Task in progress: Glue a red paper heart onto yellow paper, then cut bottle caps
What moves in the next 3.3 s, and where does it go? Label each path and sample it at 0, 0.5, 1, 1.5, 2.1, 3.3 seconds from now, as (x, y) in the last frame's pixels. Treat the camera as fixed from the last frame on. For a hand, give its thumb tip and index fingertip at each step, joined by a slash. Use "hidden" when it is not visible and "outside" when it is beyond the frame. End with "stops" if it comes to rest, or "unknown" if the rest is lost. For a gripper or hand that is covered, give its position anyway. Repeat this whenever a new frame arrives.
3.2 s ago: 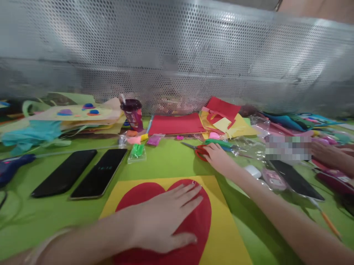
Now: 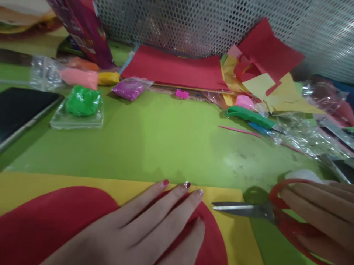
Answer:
red-handled scissors: hidden hidden (297, 230) (285, 237) (279, 238) (280, 240)

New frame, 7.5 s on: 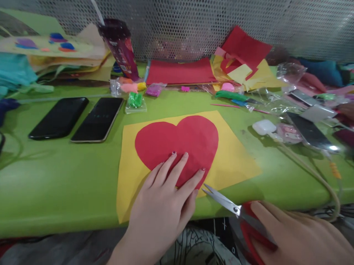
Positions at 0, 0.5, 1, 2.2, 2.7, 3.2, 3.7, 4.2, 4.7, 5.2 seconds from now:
yellow paper with red heart: (181, 152) (181, 152) (181, 152) (181, 152) (181, 152) (181, 152) (181, 152) (181, 152) (185, 163) (179, 174)
red-handled scissors: hidden hidden (241, 214) hidden (239, 211) (240, 210) (244, 209) (254, 214) (294, 263) (238, 157)
left hand: (193, 188)/(204, 170) (193, 188)/(204, 171) (193, 188)/(204, 170) (195, 193)/(203, 170) (192, 187)/(203, 170) (193, 187)/(204, 170) (194, 187)/(203, 170) (197, 199)/(203, 197) (247, 247)/(238, 207) outside

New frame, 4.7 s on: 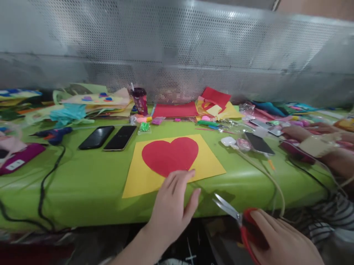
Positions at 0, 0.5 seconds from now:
yellow paper with red heart: (171, 158) (169, 173)
red-handled scissors: (242, 220) (208, 158)
left hand: (198, 190)/(197, 174) (220, 243)/(230, 248)
right hand: (250, 224)/(246, 223) (206, 162)/(205, 156)

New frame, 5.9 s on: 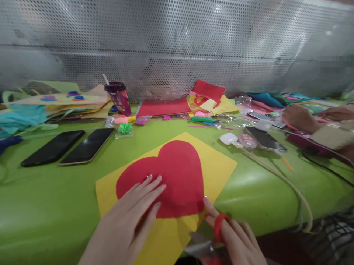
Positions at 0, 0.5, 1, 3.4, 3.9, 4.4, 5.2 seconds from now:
yellow paper with red heart: (167, 185) (167, 185) (167, 185) (168, 188) (160, 176) (156, 178) (136, 155)
red-handled scissors: hidden hidden (200, 248) hidden hidden hidden (167, 124)
left hand: (156, 207)/(166, 185) (157, 205)/(166, 186) (156, 207)/(166, 187) (164, 217)/(168, 190) (150, 197)/(168, 180) (178, 186)/(186, 164) (179, 195)/(191, 167)

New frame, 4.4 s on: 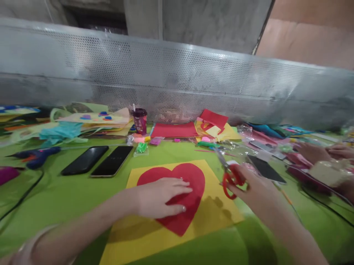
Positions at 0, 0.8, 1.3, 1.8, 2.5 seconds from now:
yellow paper with red heart: (173, 197) (162, 176) stops
left hand: (187, 208)/(193, 187) (188, 216)/(197, 190) (185, 206)/(190, 178) unknown

